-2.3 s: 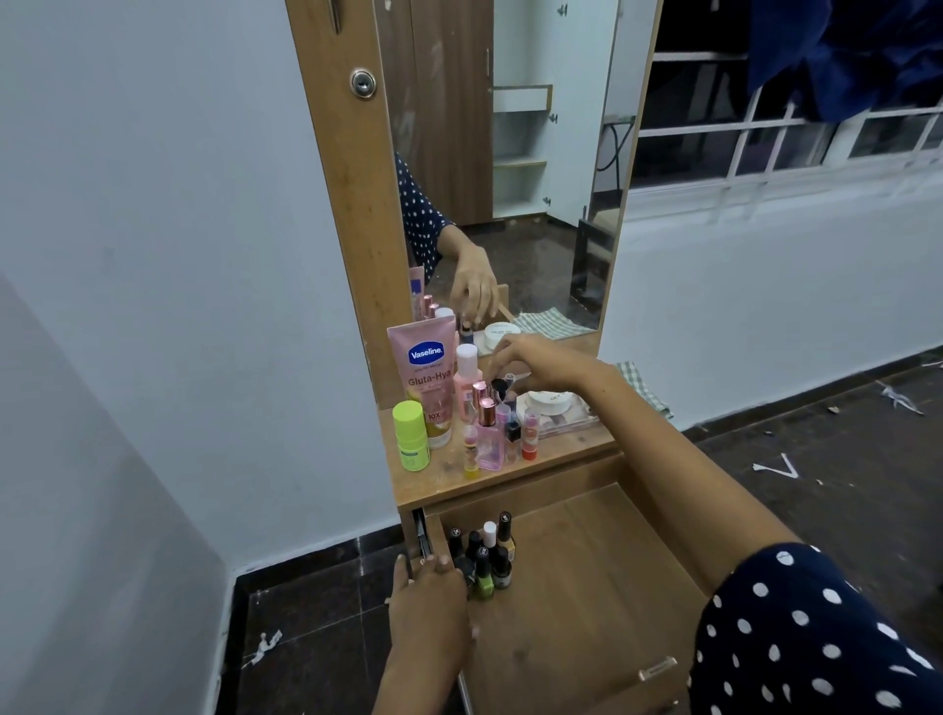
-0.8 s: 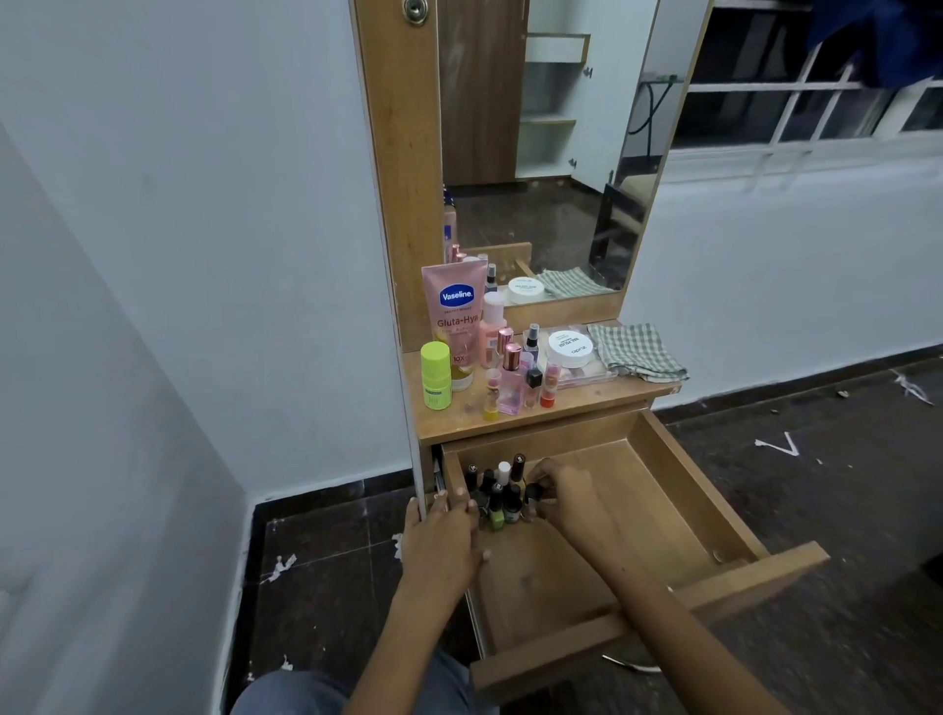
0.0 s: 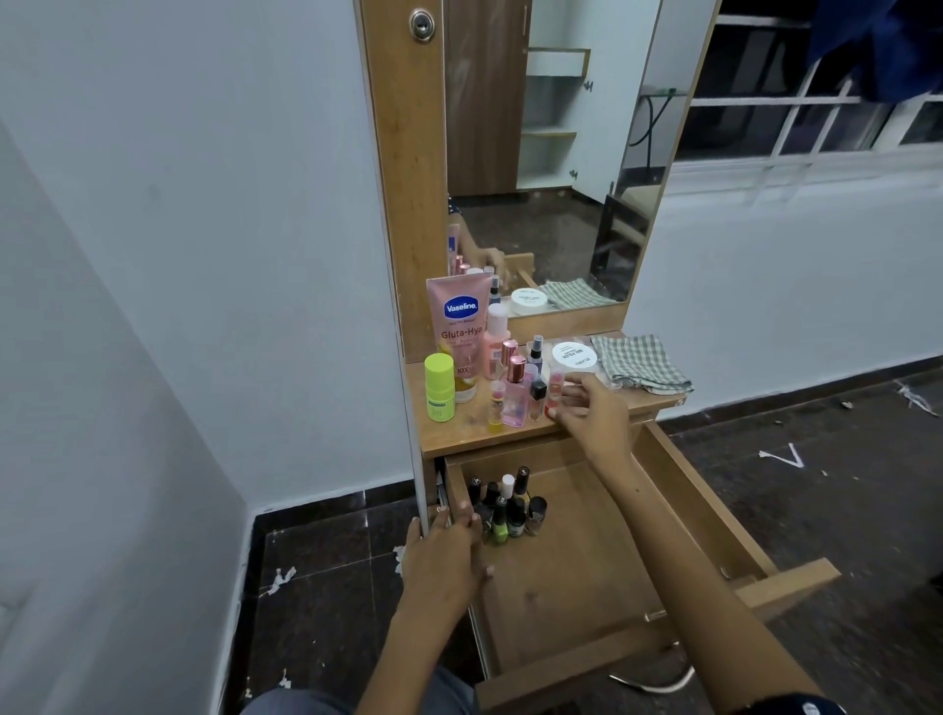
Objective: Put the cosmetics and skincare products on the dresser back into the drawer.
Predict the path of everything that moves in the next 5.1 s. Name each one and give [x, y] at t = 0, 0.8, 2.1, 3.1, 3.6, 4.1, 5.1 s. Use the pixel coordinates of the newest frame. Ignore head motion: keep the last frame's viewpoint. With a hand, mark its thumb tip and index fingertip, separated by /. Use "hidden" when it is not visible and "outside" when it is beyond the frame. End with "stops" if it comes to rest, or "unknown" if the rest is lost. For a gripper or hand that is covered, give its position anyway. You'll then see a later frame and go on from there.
red lip balm with pink cap: [556, 394] [497, 535] [491, 551] stops
yellow lip balm with pink cap: [497, 407] [497, 407] [498, 415] [506, 543] [508, 551] stops
small peach nail polish with black cap: [536, 398] [536, 398] [536, 398] [536, 398] [536, 398] [558, 414] [526, 542]
right hand: [552, 415]/[560, 382] [494, 539]/[502, 539] [484, 423]/[499, 406] [503, 546]/[504, 535] [548, 458]/[551, 424] [555, 414]/[570, 402] [535, 545]/[525, 533]

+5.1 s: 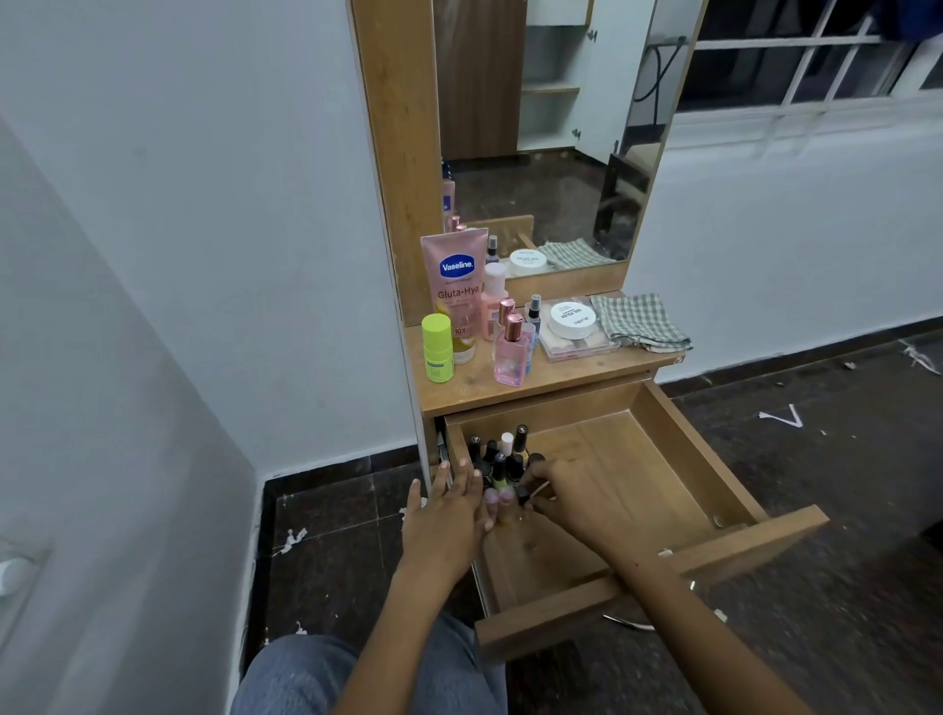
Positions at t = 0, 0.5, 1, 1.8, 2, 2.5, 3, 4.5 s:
blue lip balm with lilac cap: [528, 346] [528, 346] [528, 346] [546, 349] [561, 378] [551, 491] [540, 494] [539, 496]
right hand: [533, 498]/[524, 488] [536, 503]/[525, 491] [553, 498]/[534, 479] [540, 360]/[553, 341] [563, 382]/[577, 365] [549, 493]/[543, 478] [547, 496]/[538, 485] [535, 339]/[536, 324]

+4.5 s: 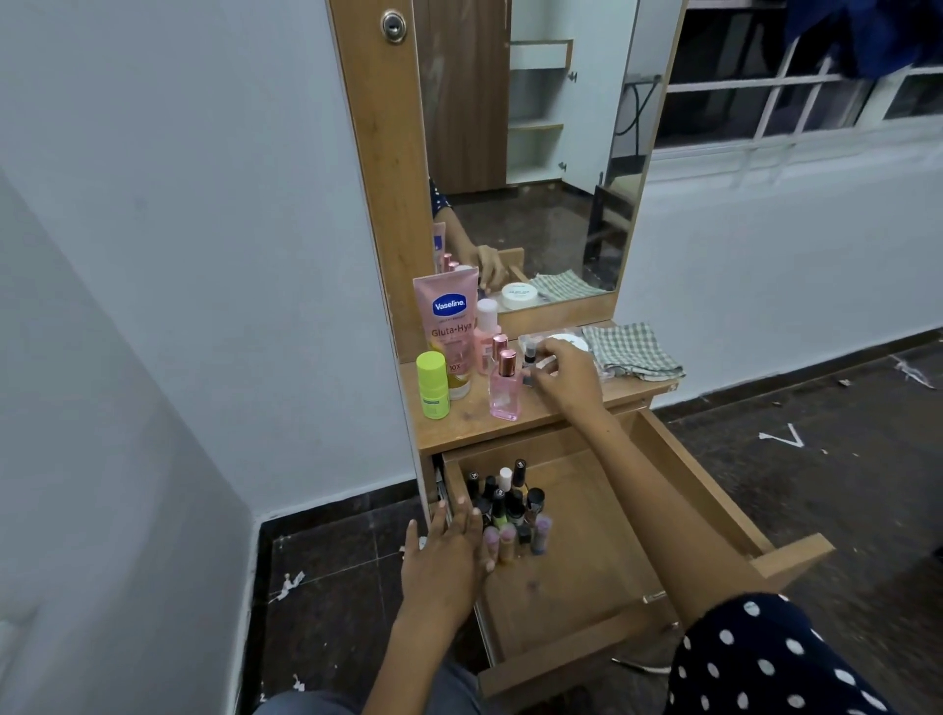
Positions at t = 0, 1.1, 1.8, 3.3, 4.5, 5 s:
small spray bottle with black nozzle: [529, 361] [555, 522] stops
lime green roll-on deodorant: [433, 385] [433, 385] [433, 385] [489, 488] [509, 565] [510, 566]
left hand: [482, 545]/[474, 493] [485, 549]/[475, 494] [486, 548]/[475, 495] [499, 497]/[480, 476] [476, 521]/[478, 495] [503, 393]/[493, 350]
right hand: [530, 372]/[530, 357] [558, 531]/[556, 522] [584, 499]/[571, 482] [494, 506]/[514, 442] [523, 579]/[524, 538] [535, 443]/[540, 438]

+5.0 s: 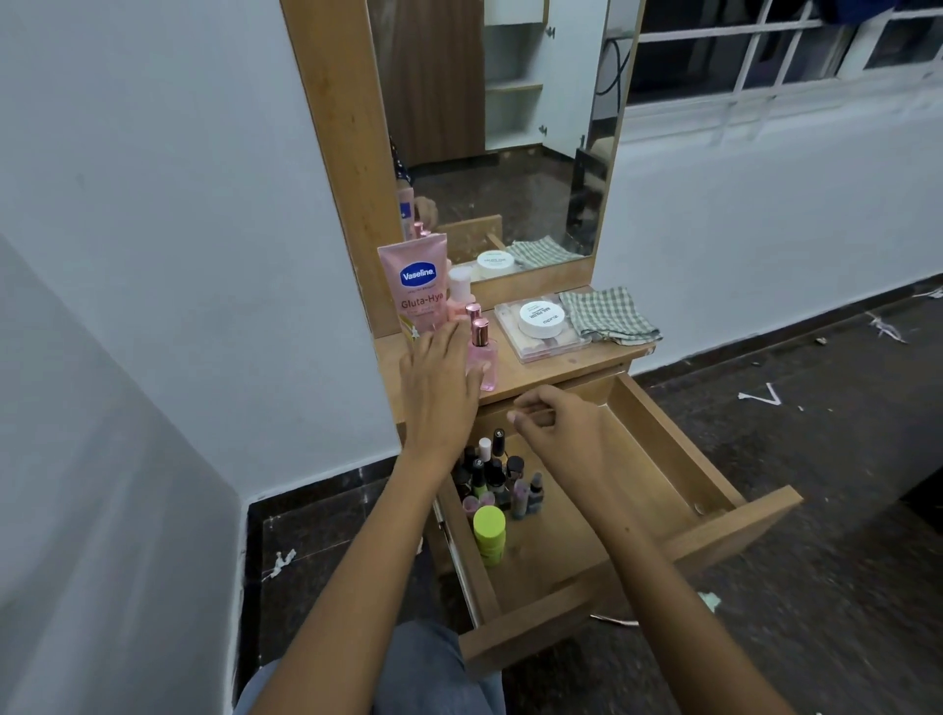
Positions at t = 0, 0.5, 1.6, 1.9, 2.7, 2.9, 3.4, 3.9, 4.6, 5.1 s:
pink perfume bottle with rose-gold cap: [482, 358] [487, 361] [524, 531] stops
slim clear perfume bottle with rose-gold cap: [473, 315] [473, 315] [473, 315] [473, 315] [472, 338] [501, 367] [581, 497] [559, 512] stops
left hand: [477, 363]/[465, 320] [477, 365]/[470, 352] [451, 450]/[451, 434] [461, 450]/[459, 434] [470, 440]/[444, 403] [466, 438]/[443, 403] [468, 433]/[446, 402] stops
right hand: [510, 412]/[516, 406] [497, 384]/[496, 344] [543, 525]/[537, 513] [552, 526]/[538, 513] [471, 341]/[486, 341] [493, 374]/[506, 361] [575, 511]/[582, 489] [568, 528]/[563, 503] [543, 418]/[532, 395] [470, 320]/[461, 269]

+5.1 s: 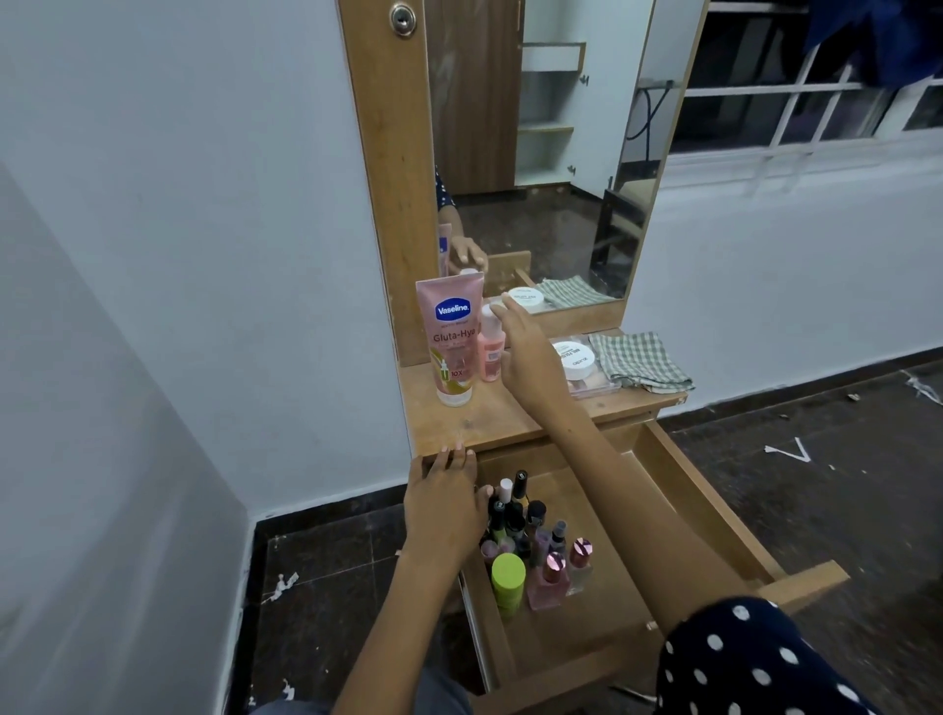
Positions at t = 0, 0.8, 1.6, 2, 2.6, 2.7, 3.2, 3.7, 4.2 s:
pink bottle with white cap: [491, 343] [602, 525] [554, 629] stops
round white cream jar: [575, 360] [575, 360] [575, 360] [575, 360] [527, 383] [515, 400] stops
flat clear plastic cosmetics case: [585, 376] [585, 376] [585, 376] [585, 376] [585, 376] [585, 376] [566, 371] [576, 399] [595, 420]
right hand: [500, 357]/[495, 306] [641, 505]/[639, 483] [601, 590]/[598, 585] [575, 445]/[583, 438] [518, 396]/[537, 380] [505, 414]/[526, 399] [558, 402]/[568, 392] [563, 438]/[597, 414] [570, 443]/[627, 409]

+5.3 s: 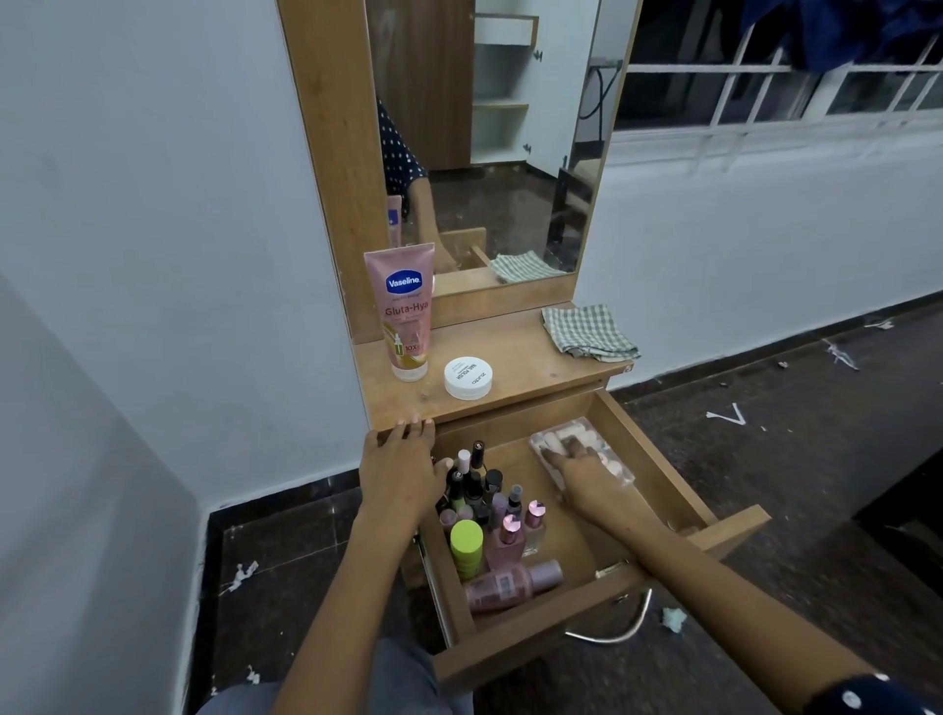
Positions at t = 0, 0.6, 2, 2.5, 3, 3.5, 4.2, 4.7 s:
round white cream jar: [467, 377] [467, 377] [604, 509] [623, 510] stops
pink Vaseline lotion tube: [404, 310] [404, 310] [404, 310] [404, 310] [407, 306] [509, 335] [557, 487] [546, 489]
right hand: [565, 490]/[544, 443] [519, 411]/[517, 398] [602, 496]/[604, 491] [407, 357]/[448, 324] [379, 337]/[431, 309] [484, 364]/[529, 327] [543, 502]/[572, 458] [545, 491]/[554, 455]

